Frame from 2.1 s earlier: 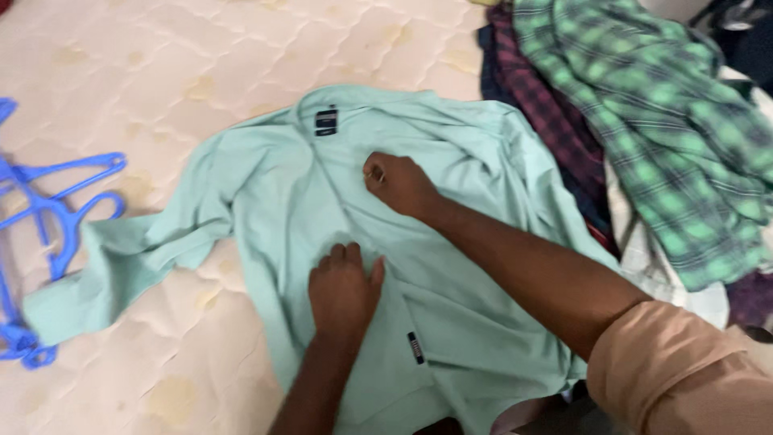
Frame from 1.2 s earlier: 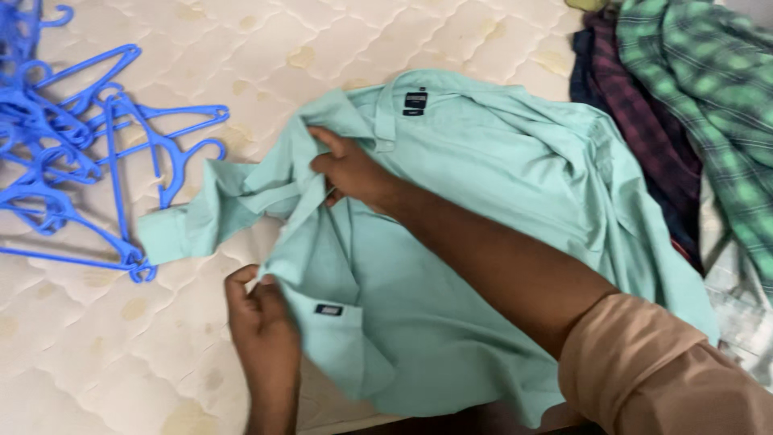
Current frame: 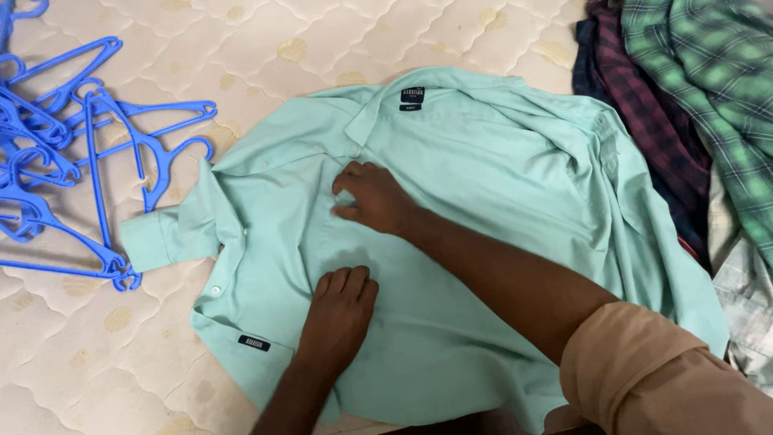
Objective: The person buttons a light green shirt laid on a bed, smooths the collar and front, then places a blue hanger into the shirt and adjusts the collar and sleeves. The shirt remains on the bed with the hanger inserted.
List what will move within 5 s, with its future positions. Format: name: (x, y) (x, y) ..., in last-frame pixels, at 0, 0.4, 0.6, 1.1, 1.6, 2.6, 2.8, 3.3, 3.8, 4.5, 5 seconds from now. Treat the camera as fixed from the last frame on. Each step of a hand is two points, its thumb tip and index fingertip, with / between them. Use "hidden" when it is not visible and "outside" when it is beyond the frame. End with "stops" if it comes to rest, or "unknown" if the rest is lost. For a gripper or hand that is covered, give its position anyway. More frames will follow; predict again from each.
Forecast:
light green shirt: (447, 248) (445, 247) (447, 249) (439, 252) (429, 250) (426, 255) (427, 252) (425, 233) (418, 223) stops
left hand: (360, 303)/(369, 288) (363, 331)/(366, 320) (356, 366)/(356, 364) (423, 406)/(412, 393) (444, 409)/(439, 396) (371, 224)/(358, 202) (358, 208)/(341, 186) (388, 151)/(373, 123) (315, 113)/(319, 90) (362, 129)/(338, 103) (366, 146)/(345, 109)
right hand: (337, 213)/(338, 196) (339, 219)/(335, 216) (323, 261)/(315, 252) (352, 230)/(351, 226) (408, 210)/(405, 200) (487, 169)/(491, 151) (522, 151)/(531, 131) (481, 117)/(486, 85) (494, 95)/(486, 60) (479, 103)/(494, 75) (481, 104)/(492, 81)

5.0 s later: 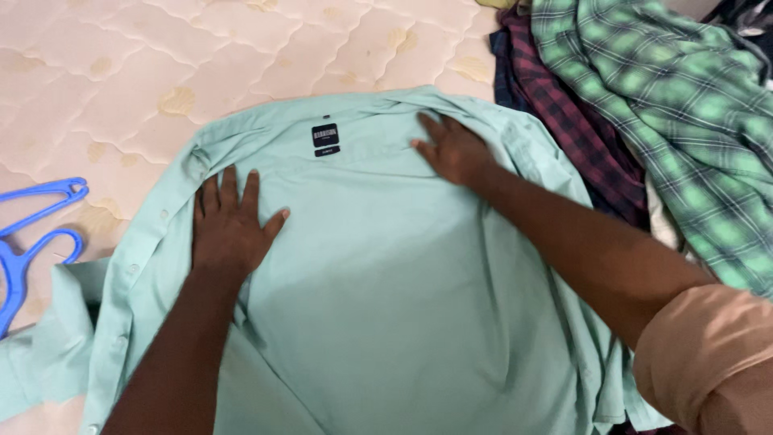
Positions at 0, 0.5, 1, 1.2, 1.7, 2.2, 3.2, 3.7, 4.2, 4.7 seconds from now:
light green shirt: (368, 284) (377, 278) (380, 288) (386, 272) stops
blue plastic hanger: outside outside outside outside outside outside outside (59, 135) (311, 121) (335, 126)
left hand: (286, 211)/(252, 170) (288, 216)/(252, 172) (190, 189)/(189, 186) (21, 239)/(23, 236) outside outside outside (116, 215)/(121, 214) (207, 188)/(183, 188) (249, 183)/(234, 179)
right hand: (415, 142)/(423, 113) (429, 129)/(433, 93) (376, 136)/(377, 123) (280, 141)/(283, 134) outside outside outside (282, 183)/(266, 176) (433, 111)/(423, 108) (437, 113)/(431, 110)

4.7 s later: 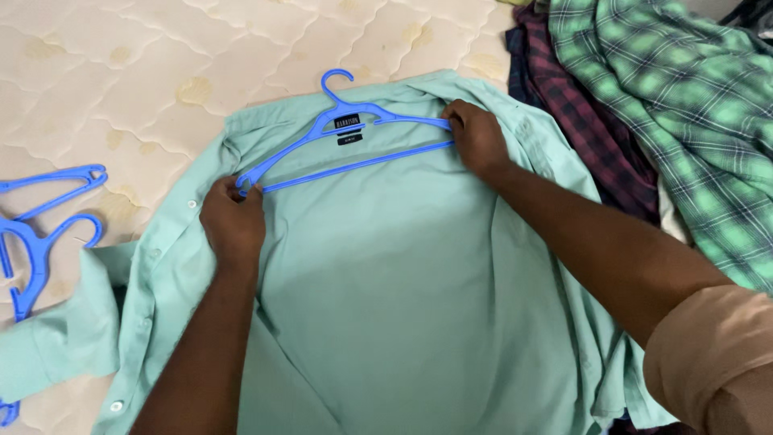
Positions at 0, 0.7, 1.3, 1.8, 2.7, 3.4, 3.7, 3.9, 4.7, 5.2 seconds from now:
light green shirt: (380, 278) (380, 278) (380, 278) (380, 278) (373, 265) (367, 258) (366, 254) (357, 257) stops
left hand: (257, 188)/(241, 183) (269, 188)/(244, 170) (284, 194)/(255, 172) (268, 175)/(249, 157) (235, 163)/(223, 156) (355, 134)/(349, 133) (398, 92)/(394, 102) (407, 94)/(396, 98) (384, 98)/(386, 103) (379, 113)/(381, 120)
right hand: (453, 123)/(447, 120) (435, 122)/(436, 103) (438, 130)/(437, 99) (427, 114)/(428, 85) (457, 94)/(467, 83) (414, 94)/(422, 86) (387, 122)/(397, 96) (419, 147)/(431, 107) (503, 219)/(505, 207) (455, 263)/(446, 255)

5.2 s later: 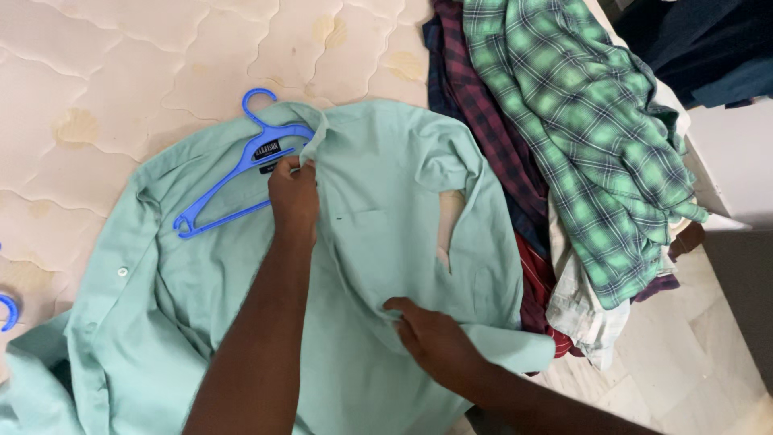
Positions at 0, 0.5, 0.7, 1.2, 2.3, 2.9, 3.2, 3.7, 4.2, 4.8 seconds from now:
light green shirt: (308, 284) (310, 292) (306, 293) (311, 298) (319, 319) (319, 322) (319, 325) (321, 322) (323, 333) (322, 338)
left hand: (310, 162)/(313, 166) (322, 202)/(307, 192) (313, 200)/(306, 194) (312, 200)/(310, 204) (312, 233)/(309, 230) (320, 250)/(317, 260) (322, 253)/(321, 265) (315, 252)/(311, 254) (311, 267)/(311, 264) (347, 378)/(339, 358)
right hand: (396, 326)/(388, 311) (382, 362)/(379, 328) (374, 360)/(367, 322) (376, 381)/(378, 366) (414, 405)/(420, 401) (414, 434)/(419, 425) (416, 433)/(421, 425) outside/(399, 411) (350, 424)/(341, 406) outside

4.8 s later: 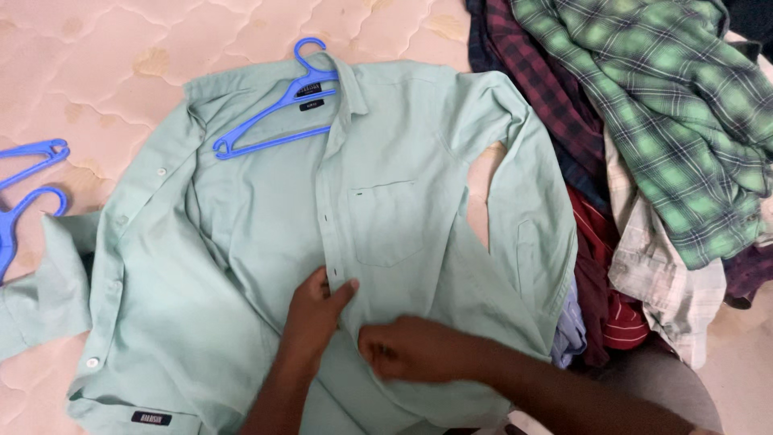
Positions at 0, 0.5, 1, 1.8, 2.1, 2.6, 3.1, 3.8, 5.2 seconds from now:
light green shirt: (332, 242) (335, 244) (334, 245) (325, 263) (322, 238) (330, 227) (316, 222) (354, 215) (356, 222)
left hand: (354, 281)/(349, 272) (384, 370)/(366, 339) outside/(388, 413) (182, 346)/(175, 339) (161, 194)/(148, 184) (137, 154)/(127, 160) (169, 119)/(166, 126) (358, 209)/(342, 178) (312, 132)/(300, 120)
right hand: (377, 366)/(377, 362) (340, 278)/(342, 281) (346, 300)/(345, 297) (263, 213)/(261, 211) (223, 143)/(225, 146) (198, 121)/(210, 121) (183, 74)/(190, 101) (288, 87)/(295, 79) (331, 94)/(338, 101)

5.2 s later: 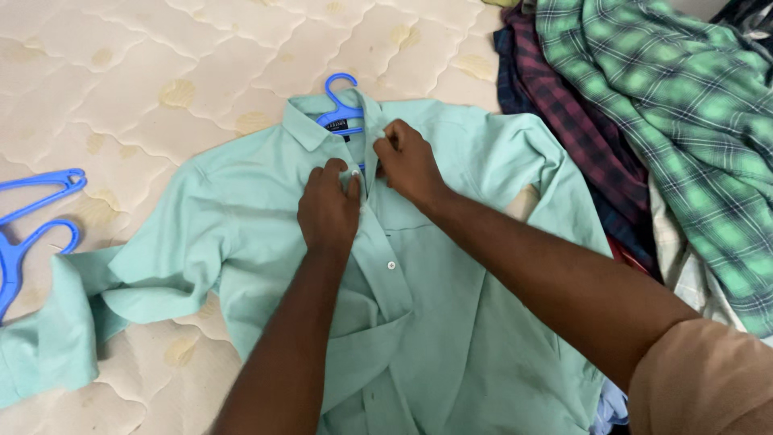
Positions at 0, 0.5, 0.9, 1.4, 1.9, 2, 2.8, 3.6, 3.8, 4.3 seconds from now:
left hand: (356, 180)/(343, 167) (349, 209)/(340, 206) (348, 194)/(332, 175) (332, 160)/(334, 141) (324, 136)/(324, 136) (331, 143)/(331, 143) (342, 162)/(342, 162) stops
right hand: (378, 141)/(385, 148) (346, 187)/(368, 185) (357, 186)/(358, 189) (357, 146)/(367, 167) (351, 153)/(358, 159) (349, 157)/(355, 157) (349, 166)/(351, 168) (350, 174)/(351, 170) (350, 171)/(352, 171) (345, 175)/(347, 175)

